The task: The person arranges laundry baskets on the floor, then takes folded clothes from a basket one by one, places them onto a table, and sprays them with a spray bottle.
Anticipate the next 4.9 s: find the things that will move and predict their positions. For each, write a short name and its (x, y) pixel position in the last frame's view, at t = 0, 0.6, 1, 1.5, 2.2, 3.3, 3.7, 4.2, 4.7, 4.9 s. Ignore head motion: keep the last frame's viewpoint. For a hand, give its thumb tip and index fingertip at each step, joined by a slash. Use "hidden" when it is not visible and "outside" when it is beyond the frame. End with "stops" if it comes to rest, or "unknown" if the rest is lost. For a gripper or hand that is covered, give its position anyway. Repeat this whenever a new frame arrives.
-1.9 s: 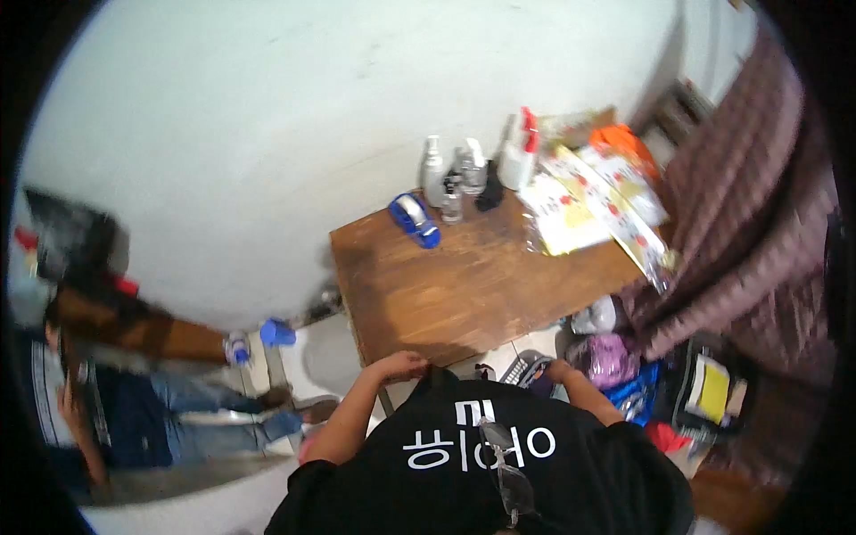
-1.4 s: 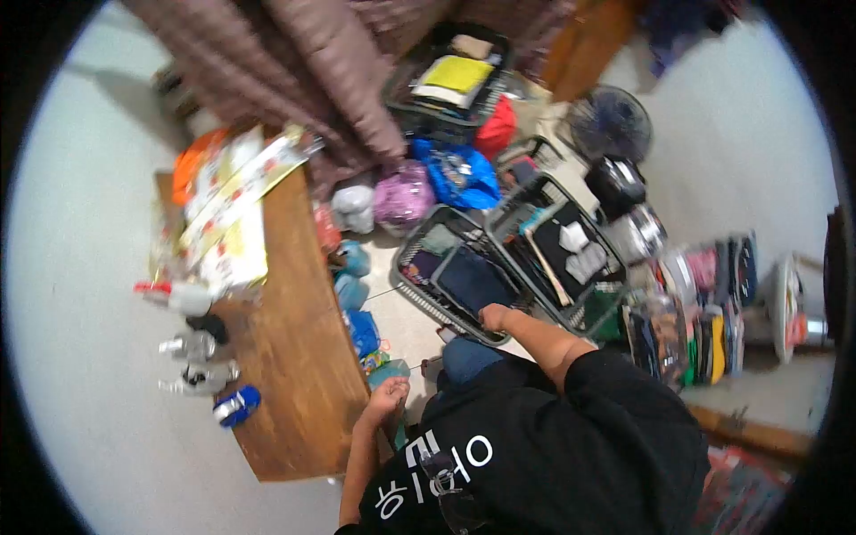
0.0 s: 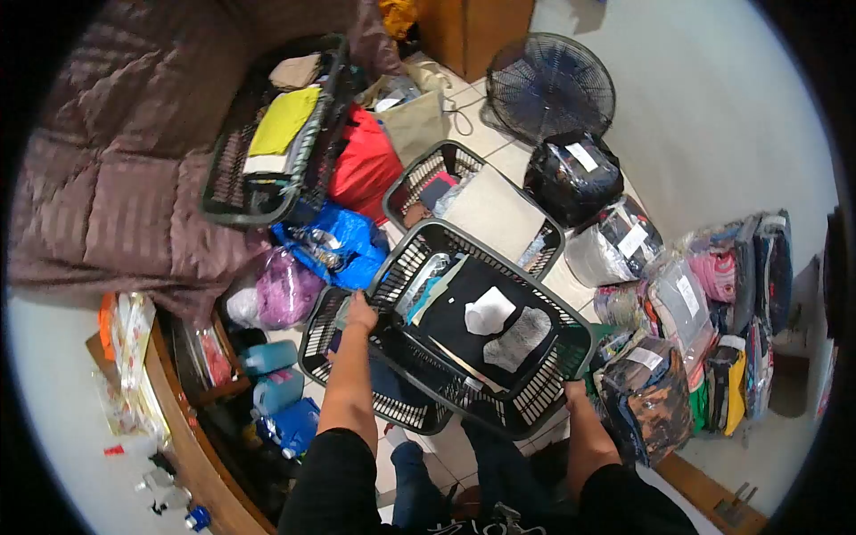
dark laundry basket with black clothes and socks: (479, 329) (484, 340) (479, 377) (495, 420) (630, 339) (625, 188) (623, 194) (621, 197) (614, 200) (620, 192)
left hand: (375, 310)/(358, 288) (376, 312)/(367, 299) (341, 364)/(338, 355) (294, 400)/(291, 391) (502, 265)/(501, 269) (578, 83)/(570, 90) (582, 98)/(567, 96) (580, 110)/(566, 92) (547, 255)/(526, 239) (539, 358)/(521, 344)
right hand: (563, 382)/(573, 379) (572, 388)/(578, 383) (589, 406)/(592, 398) (627, 465)/(632, 458) (730, 399)/(731, 392) (703, 249)/(704, 249) (697, 251)/(697, 252) (693, 254)/(694, 256) stops

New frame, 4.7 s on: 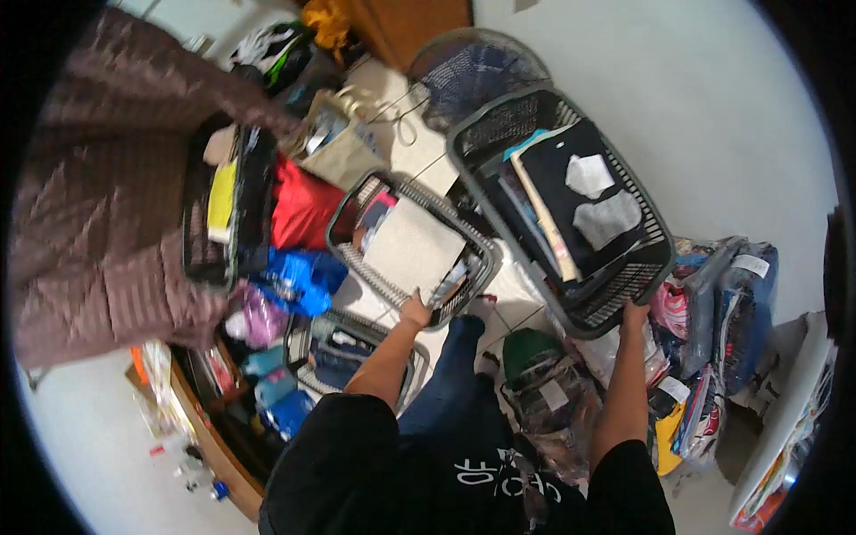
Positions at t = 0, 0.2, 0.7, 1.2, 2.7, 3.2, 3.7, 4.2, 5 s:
dark laundry basket with mixed folded clothes: (412, 249) (412, 249) (412, 249) (412, 249) (415, 278) (404, 274) (383, 283) (358, 348) (335, 487)
left hand: (431, 306)/(415, 288) (424, 394)/(414, 378) (401, 396)/(398, 384) (356, 311)/(352, 306) (396, 332)/(399, 333) (351, 276)/(344, 271) (323, 284)/(319, 284) (292, 369)/(291, 370) outside
right hand: (626, 301)/(640, 297) (619, 306)/(630, 305) (613, 312)/(630, 300) (466, 297)/(463, 287) (504, 300)/(506, 294) (500, 308)/(497, 306) (496, 303)/(501, 294) (485, 319)/(485, 307) (334, 412)/(327, 404)

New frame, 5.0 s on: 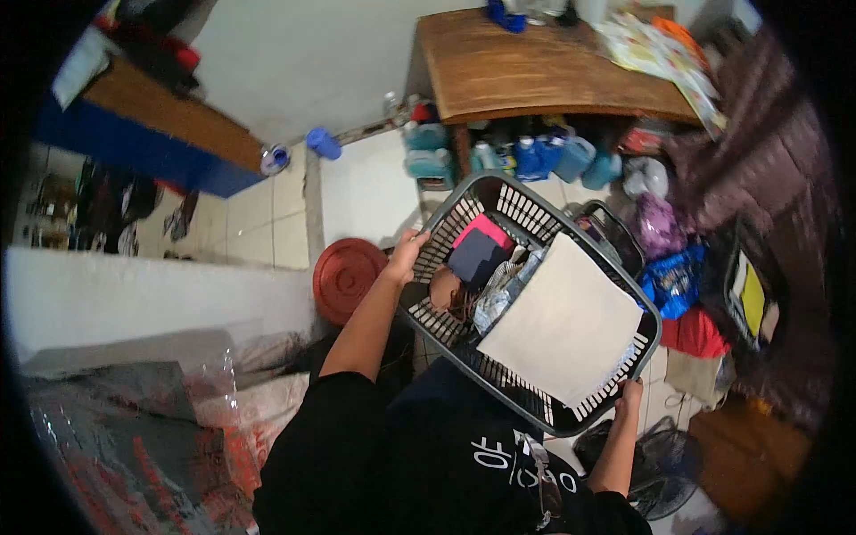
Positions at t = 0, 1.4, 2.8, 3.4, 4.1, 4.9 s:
dark laundry basket with mixed folded clothes: (528, 302) (367, 252) (368, 269) (380, 270) (366, 279) (376, 270)
dark laundry basket with folded jeans: (605, 238) (605, 238) (605, 238) (605, 238) (605, 238) (574, 276)
left hand: (429, 228)/(427, 233) (289, 313)/(296, 317) (378, 314)/(381, 306) (386, 311)/(389, 305) (399, 327)/(402, 319) (479, 357)/(480, 356)
right hand: (621, 384)/(628, 376) (429, 186)/(430, 181) (441, 225)/(442, 219) (455, 221)/(456, 218) (436, 252)/(444, 252) (576, 331)/(576, 328)

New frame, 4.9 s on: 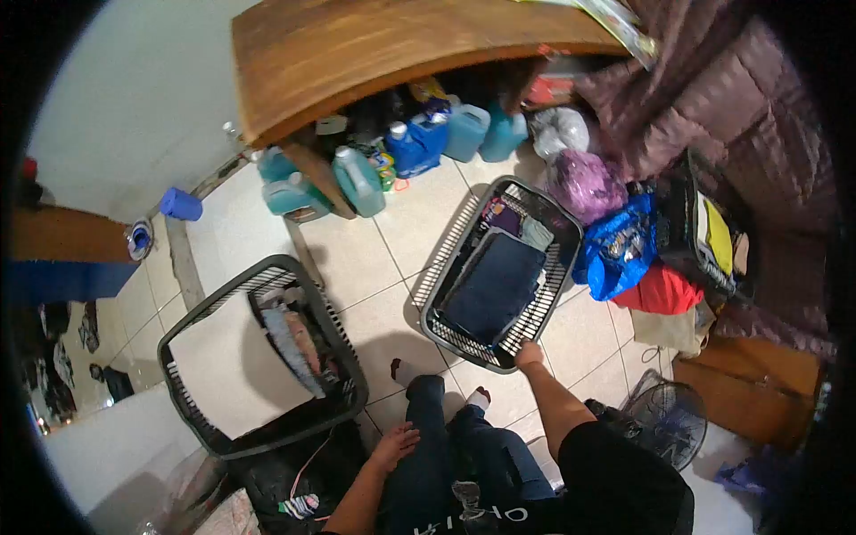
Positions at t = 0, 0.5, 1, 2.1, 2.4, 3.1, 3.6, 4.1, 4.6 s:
dark laundry basket with mixed folded clothes: (262, 356) (262, 356) (262, 356) (262, 356) (262, 356) (262, 356) (262, 356) (244, 376) (236, 372)
dark laundry basket with folded jeans: (500, 274) (499, 274) (503, 286) (558, 355) (576, 354) (571, 351) (571, 351) hidden hidden
left hand: (410, 431)/(412, 425) (446, 403)/(438, 395) (428, 349)/(420, 345) (506, 388)/(500, 379) (524, 388)/(517, 375) (443, 422)/(444, 411) (403, 443)/(406, 423) (339, 420)/(332, 406) (323, 391)/(323, 384)
right hand: (523, 349)/(521, 344) (531, 345)/(547, 338) (522, 358)/(530, 357) (554, 423)/(559, 421) (555, 434)/(569, 433) (519, 497)/(519, 488) (557, 456)/(554, 446) (504, 329)/(493, 319) (315, 257)/(305, 254)

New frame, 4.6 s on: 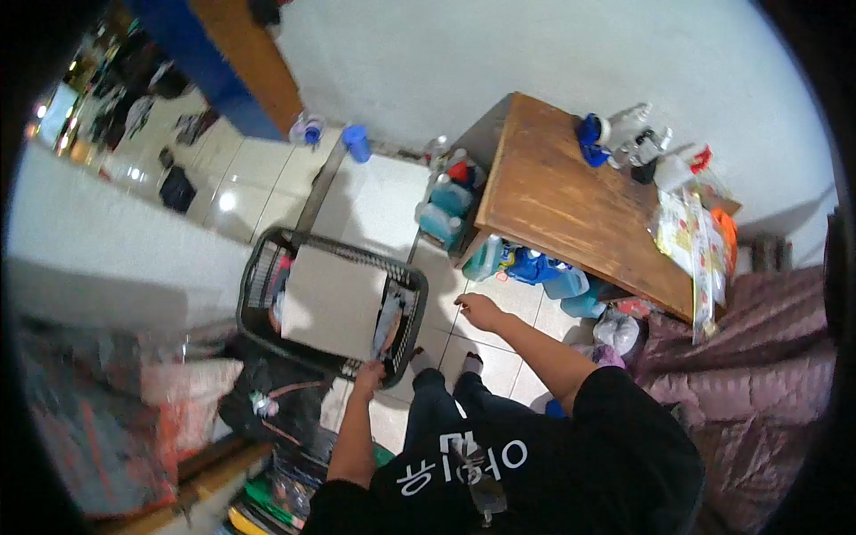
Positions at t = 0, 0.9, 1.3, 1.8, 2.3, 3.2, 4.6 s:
blue tape dispenser: (593, 139) (593, 139) (594, 140) (580, 144) (592, 140) (624, 171) (649, 180)
small clear spray bottle with black nozzle: hidden (626, 150) (626, 150) (637, 161) (658, 169) (663, 154) (661, 155)
left hand: (382, 365)/(383, 361) (598, 154)/(583, 145) (619, 128)/(583, 116) (580, 126)/(576, 114) (596, 135)/(606, 116) (627, 174)/(627, 148) (557, 223)/(552, 196)
right hand: (463, 312)/(458, 304) (649, 184)/(647, 176) (647, 169)/(655, 157) (643, 159)/(654, 153) (659, 168)/(672, 164) (664, 161)/(679, 153) (687, 220)/(690, 206)

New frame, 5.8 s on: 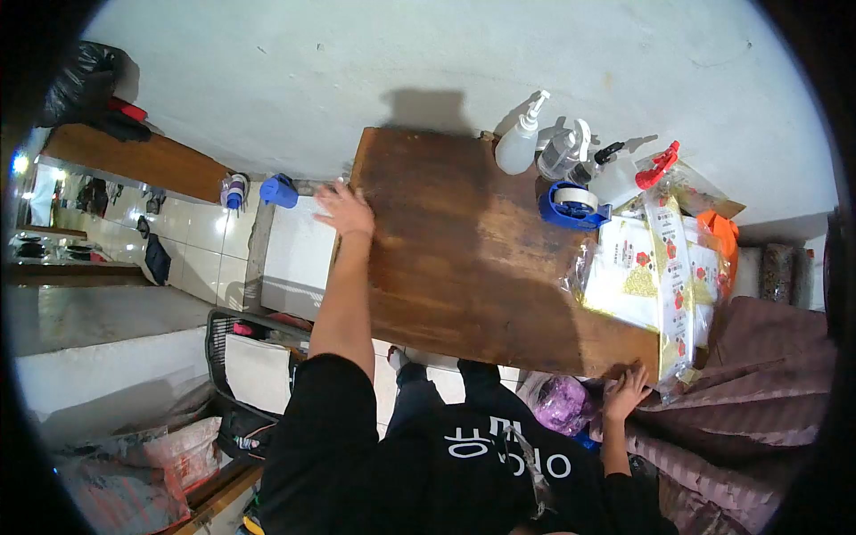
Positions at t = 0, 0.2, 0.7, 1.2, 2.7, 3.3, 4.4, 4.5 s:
folded beige cloth stack: (257, 372) (257, 372) (257, 372) (257, 372) (243, 385) (355, 419) (625, 349) (625, 349)
left hand: (357, 190)/(335, 180) (450, 260)/(443, 231) (380, 400)/(364, 387) (319, 422)/(320, 423) (268, 417)/(287, 416) (306, 435)/(318, 422) (406, 389)/(405, 377) (359, 398)/(356, 388)
right hand: (622, 378)/(632, 369) (570, 335)/(572, 329) (376, 342)/(357, 321) (349, 378)/(340, 370) (233, 400)/(235, 391) (376, 449)/(376, 426) (471, 400)/(464, 396) (416, 403)/(406, 401)

